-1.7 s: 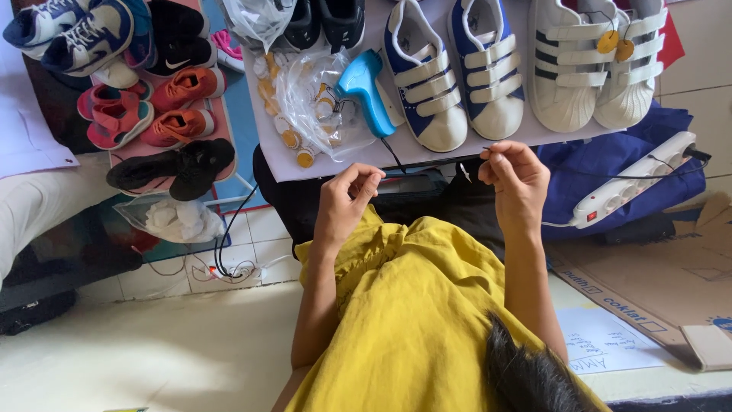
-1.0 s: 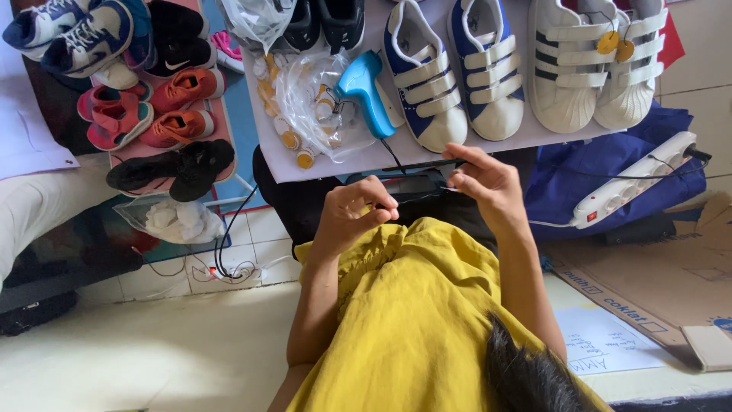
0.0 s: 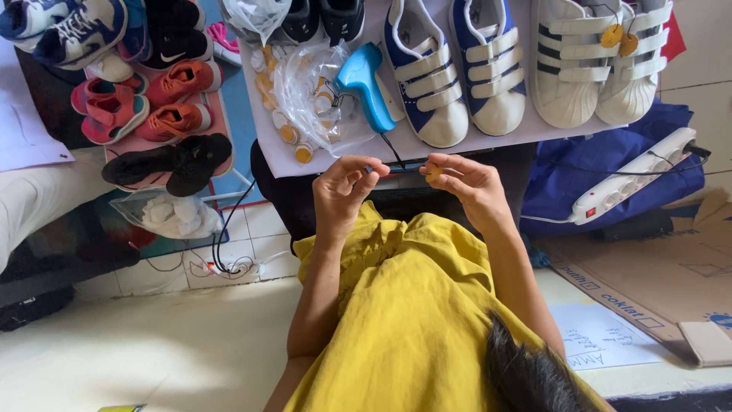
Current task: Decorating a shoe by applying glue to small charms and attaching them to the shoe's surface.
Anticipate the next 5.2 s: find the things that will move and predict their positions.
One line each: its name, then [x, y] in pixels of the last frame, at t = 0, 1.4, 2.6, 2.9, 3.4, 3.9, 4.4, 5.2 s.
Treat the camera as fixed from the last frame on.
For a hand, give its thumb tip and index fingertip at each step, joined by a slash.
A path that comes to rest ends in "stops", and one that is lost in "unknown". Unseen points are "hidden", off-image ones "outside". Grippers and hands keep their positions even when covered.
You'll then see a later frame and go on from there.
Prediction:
round orange charm on a thin black cord: [432, 175] [416, 169] [412, 185] [412, 176] [415, 185] [410, 173] [423, 182] [394, 185]
left hand: [381, 173]/[382, 165] [391, 169]/[396, 169] [402, 169]/[402, 143] [371, 162]/[383, 142] [393, 169]/[397, 154] [414, 178]/[405, 162] [429, 193]/[437, 183] [412, 183]/[420, 180]
right hand: [437, 179]/[434, 154] [438, 165]/[437, 165] [472, 144]/[469, 142] [481, 142]/[476, 140] [452, 153]/[450, 151] [417, 174]/[419, 168] [439, 166]/[438, 167] [466, 139]/[462, 140]

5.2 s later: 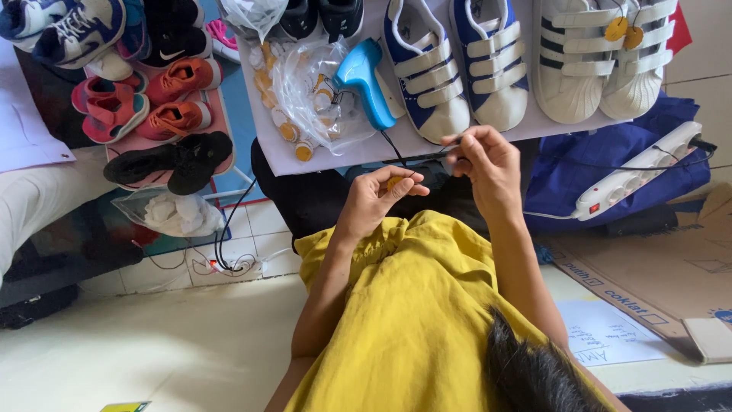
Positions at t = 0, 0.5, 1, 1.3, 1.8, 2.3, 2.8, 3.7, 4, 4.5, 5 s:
round orange charm on a thin black cord: [395, 183] [399, 180] [403, 189] [402, 190] [403, 192] [399, 190] [398, 186] [381, 181] [392, 185] [416, 190] [415, 191]
left hand: [412, 182]/[421, 178] [395, 170]/[409, 165] [403, 178]/[415, 176] [401, 181]/[414, 178] [400, 182]/[415, 182] [400, 178]/[413, 177] [404, 182]/[407, 178] [391, 180]/[391, 177] [398, 182]/[402, 177] [416, 184]/[421, 182] [414, 187]/[423, 181]
right hand: [466, 137]/[463, 138] [436, 163]/[434, 146] [412, 195]/[401, 189] [417, 197]/[412, 198] [437, 169]/[431, 168] [423, 207]/[422, 208] [449, 166]/[444, 161] [451, 170]/[450, 163] [466, 159]/[466, 153] [478, 138]/[478, 131] [478, 142]/[478, 136]

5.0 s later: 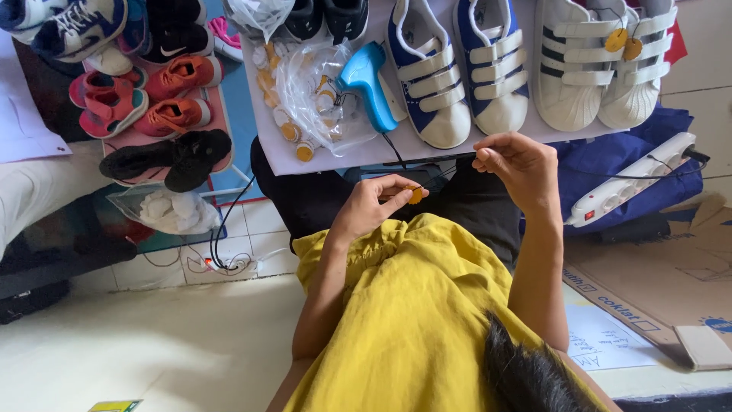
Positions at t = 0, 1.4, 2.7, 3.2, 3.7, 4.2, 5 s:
round orange charm on a thin black cord: [415, 196] [423, 187] [420, 156] [430, 157] [430, 162] [425, 103] hidden
left hand: [415, 191]/[423, 186] [422, 187]/[426, 196] [397, 172]/[405, 173] [397, 174]/[404, 174] [408, 175]/[413, 173] [421, 100]/[422, 99] [434, 43]/[424, 58]
right hand: [479, 148]/[478, 142] [438, 188]/[438, 171] [460, 111]/[471, 97] [455, 106]/[465, 94] [445, 93]/[443, 81] [431, 80]/[440, 64] [430, 75]/[441, 63]

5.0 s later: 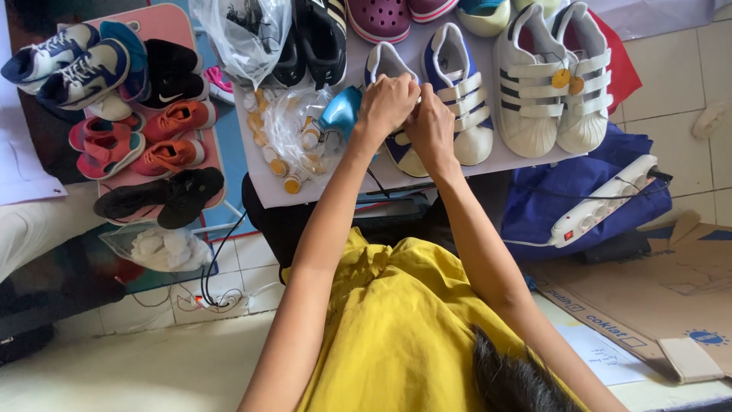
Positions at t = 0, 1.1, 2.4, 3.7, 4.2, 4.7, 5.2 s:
right hand: [412, 111]/[421, 100] [410, 113]/[419, 106] [411, 113]/[418, 105] [413, 125]/[412, 112] [411, 130]/[412, 110] [413, 132]/[411, 119] [417, 127]/[418, 124]

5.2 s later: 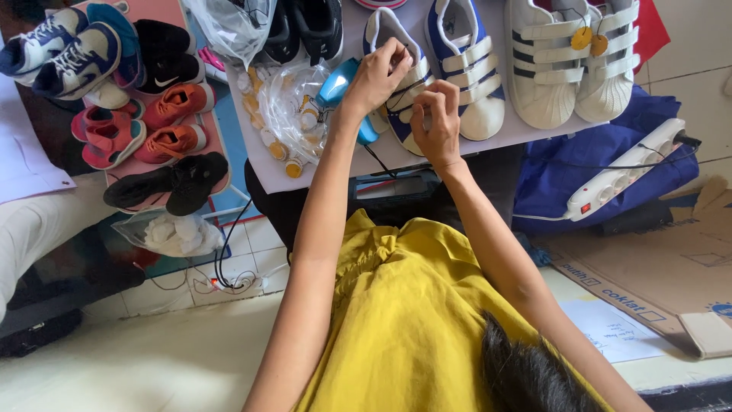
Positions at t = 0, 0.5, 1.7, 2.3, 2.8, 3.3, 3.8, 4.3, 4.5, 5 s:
round orange charm on a thin black cord: hidden hidden hidden [389, 114] [389, 112] [388, 110] [392, 103] stops
left hand: [409, 60]/[403, 60] [408, 61]/[405, 61] [410, 68]/[401, 76] [405, 66]/[402, 72] [401, 64]/[401, 66] [401, 60]/[398, 60] [395, 67]/[401, 68] [383, 89]/[387, 87] [393, 98]/[395, 92] [391, 94]/[394, 94]
right hand: [419, 101]/[419, 97] [396, 102]/[415, 96] [407, 95]/[417, 97] [415, 93]/[422, 95] [414, 92]/[422, 92] [416, 91]/[423, 92] [415, 92]/[422, 90] [419, 91]/[420, 87] [406, 93]/[401, 74] [397, 99]/[399, 94]

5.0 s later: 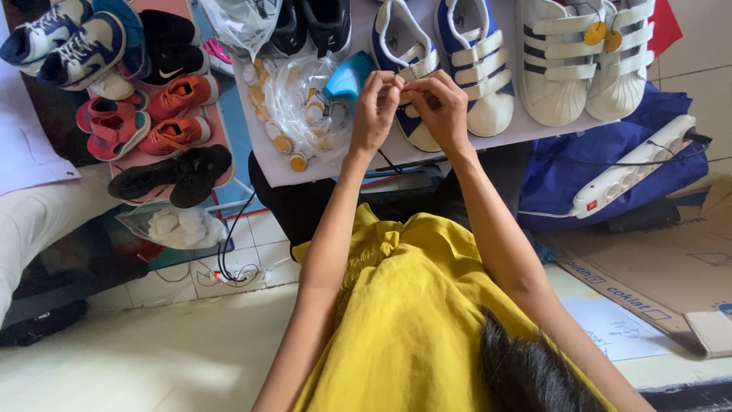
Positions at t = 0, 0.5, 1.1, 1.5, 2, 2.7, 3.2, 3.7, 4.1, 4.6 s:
left hand: [400, 89]/[402, 89] [400, 94]/[403, 93] [410, 104]/[410, 100] [411, 102]/[411, 94] [406, 101]/[411, 94] [406, 104]/[416, 90] [405, 100]/[411, 94] [403, 98]/[404, 94] [403, 100]/[403, 98] [402, 99]/[401, 104]

